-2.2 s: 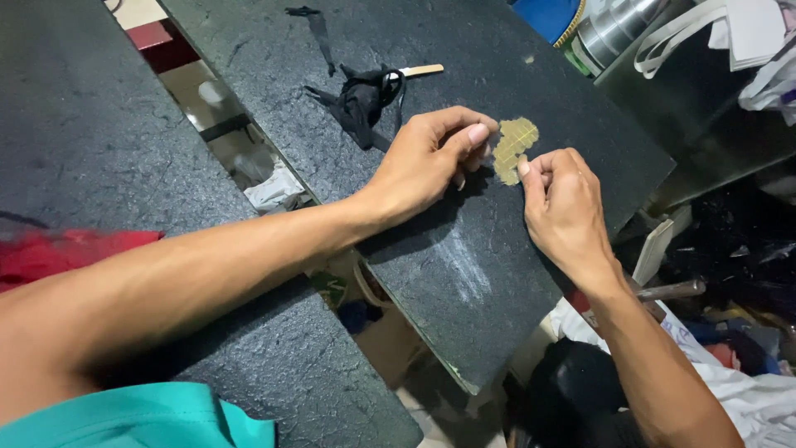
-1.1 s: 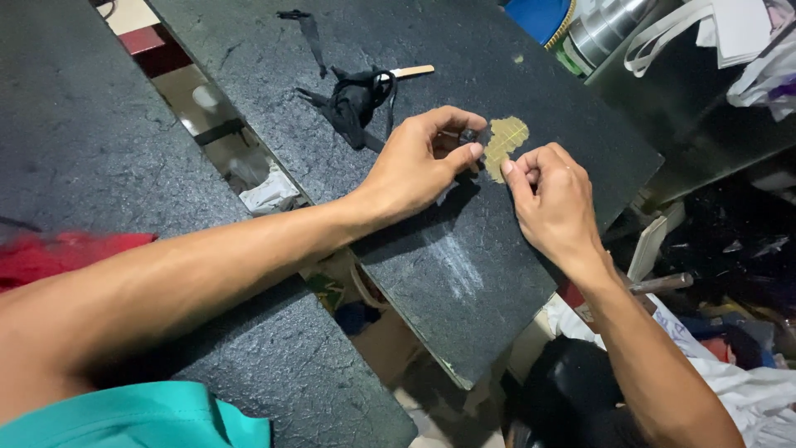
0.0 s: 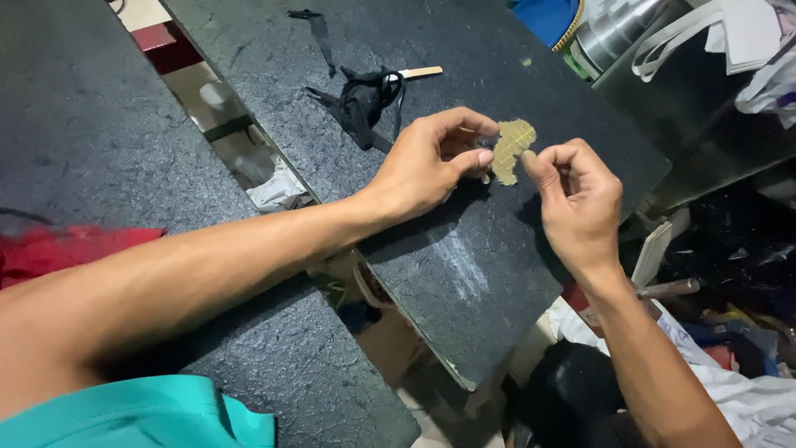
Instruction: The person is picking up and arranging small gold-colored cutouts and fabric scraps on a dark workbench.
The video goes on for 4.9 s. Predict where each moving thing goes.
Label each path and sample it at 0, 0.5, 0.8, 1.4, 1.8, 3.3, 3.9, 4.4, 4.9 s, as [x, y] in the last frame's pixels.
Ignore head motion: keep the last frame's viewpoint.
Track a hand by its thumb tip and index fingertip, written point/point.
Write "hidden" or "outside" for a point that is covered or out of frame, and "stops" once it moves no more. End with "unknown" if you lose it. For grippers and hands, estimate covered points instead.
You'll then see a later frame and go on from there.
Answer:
small black wad of peeled coating: [483, 144] [506, 171] [510, 179] [499, 158] [498, 159] hidden hidden hidden hidden
left hand: [492, 156]/[498, 127] [514, 192]/[521, 154] [520, 203]/[524, 161] [508, 174]/[509, 147] [506, 173]/[511, 141] [500, 159]/[505, 138] [469, 120]/[484, 118] [477, 126]/[493, 128] [481, 113]/[490, 129]
right hand: [529, 152]/[531, 172] [536, 170]/[540, 150] [520, 170]/[537, 155] [535, 151]/[532, 168] [536, 155]/[529, 166] [520, 175]/[511, 138] unknown

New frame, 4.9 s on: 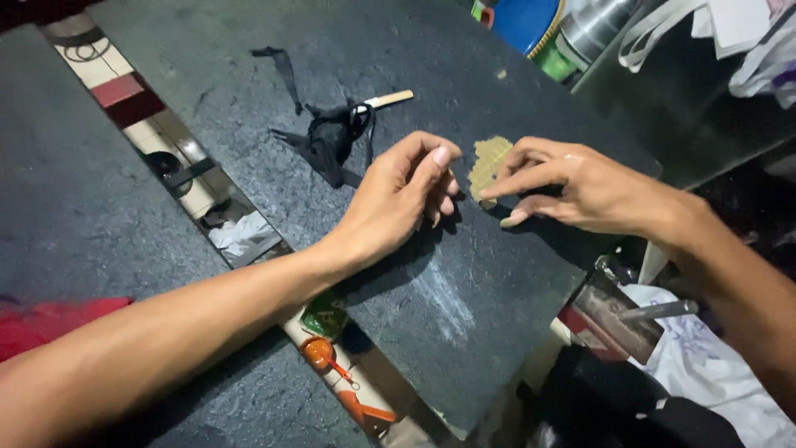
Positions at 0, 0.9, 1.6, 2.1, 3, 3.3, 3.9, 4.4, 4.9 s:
left hand: [447, 149]/[461, 160] [448, 149]/[463, 160] [455, 153]/[470, 160] [458, 153]/[472, 163] [460, 155]/[473, 165] stops
right hand: [522, 213]/[480, 198] [494, 191]/[503, 202] [509, 186]/[501, 190] [498, 192]/[494, 195] [507, 166]/[505, 185] [496, 197]/[501, 183] [493, 179]/[510, 188] [497, 174]/[512, 186] [497, 188]/[502, 173]

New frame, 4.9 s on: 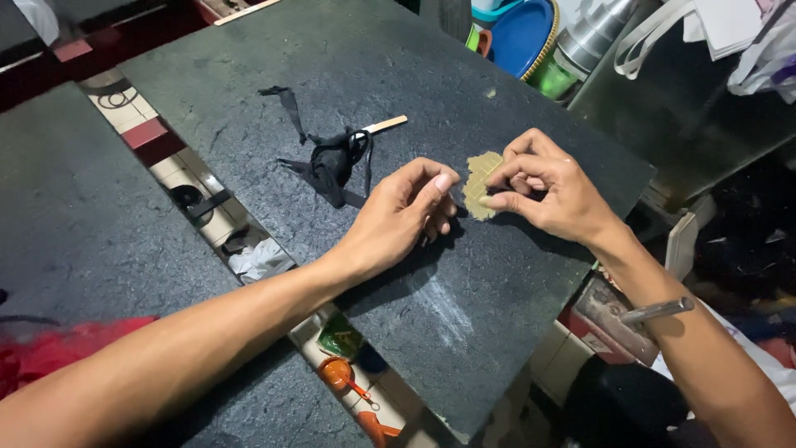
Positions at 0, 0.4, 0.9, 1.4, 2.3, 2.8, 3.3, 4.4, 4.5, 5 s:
left hand: [448, 177]/[460, 185] [448, 176]/[460, 185] [450, 176]/[462, 185] [450, 176]/[462, 185] [449, 177]/[460, 186] [450, 180]/[462, 185] [458, 203]/[459, 184] stops
right hand: [487, 201]/[492, 188] [486, 201]/[490, 199] [486, 190]/[500, 198] [488, 184]/[499, 191] [485, 195]/[492, 196] [494, 174]/[502, 182] [531, 144]/[508, 154] [500, 263]/[465, 172] [495, 265]/[465, 172] [493, 272]/[460, 178]

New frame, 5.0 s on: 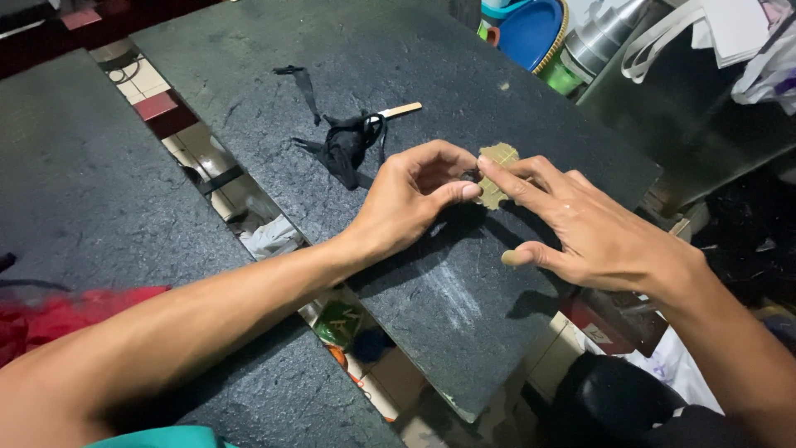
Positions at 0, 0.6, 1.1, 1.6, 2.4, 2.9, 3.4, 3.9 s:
left hand: [477, 190]/[475, 171] [467, 166]/[469, 176] [462, 166]/[461, 169] [457, 171]/[457, 158] [456, 149]/[453, 170] [457, 162]/[468, 146] [458, 158]/[469, 149] [461, 161]/[471, 152]
right hand: [510, 254]/[478, 163] [514, 268]/[477, 175] [496, 294]/[471, 176] [500, 292]/[468, 183] [518, 181]/[511, 180] [501, 189]/[504, 187] [502, 181]/[515, 189] [514, 187]/[517, 180]

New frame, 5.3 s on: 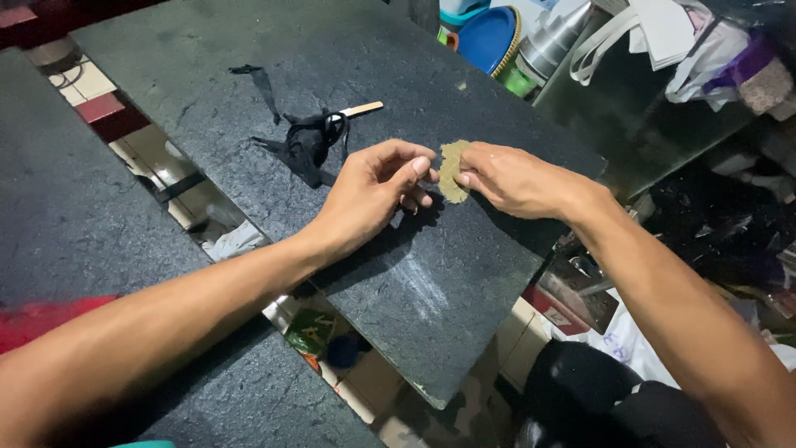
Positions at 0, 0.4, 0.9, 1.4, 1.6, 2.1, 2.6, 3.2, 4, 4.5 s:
right hand: [459, 176]/[470, 185] [465, 177]/[477, 186] [473, 178]/[488, 189] [452, 173]/[481, 193] [458, 172]/[477, 191] [467, 176]/[483, 192] [470, 175]/[490, 191] [455, 176]/[486, 192] [466, 177]/[493, 193] [466, 173]/[497, 187]

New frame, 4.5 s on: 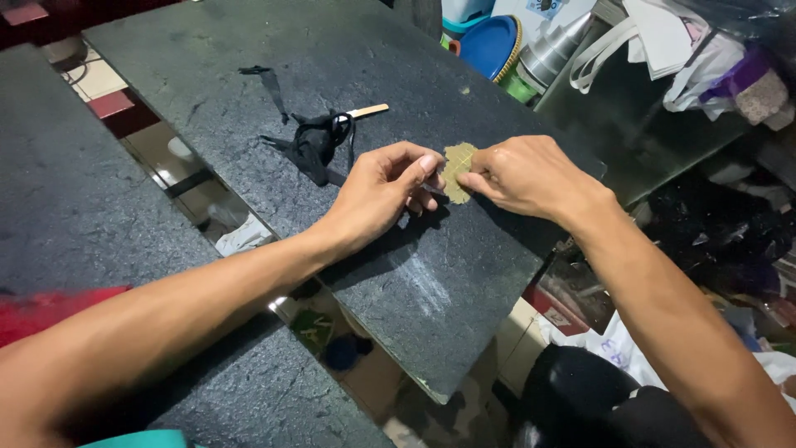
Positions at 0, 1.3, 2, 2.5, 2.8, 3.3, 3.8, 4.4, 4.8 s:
left hand: [432, 157]/[443, 160] [432, 156]/[443, 160] [431, 157]/[443, 160] [432, 158]/[442, 153] [441, 171]/[453, 158] [457, 183]/[476, 180] [452, 189]/[458, 182] [450, 189]/[453, 190] [457, 192]/[460, 196]
right hand: [469, 174]/[499, 188] [472, 182]/[491, 193] [474, 180]/[486, 187] [457, 153]/[482, 150] [448, 179]/[481, 150] [441, 195]/[477, 151] [441, 201]/[475, 139] stops

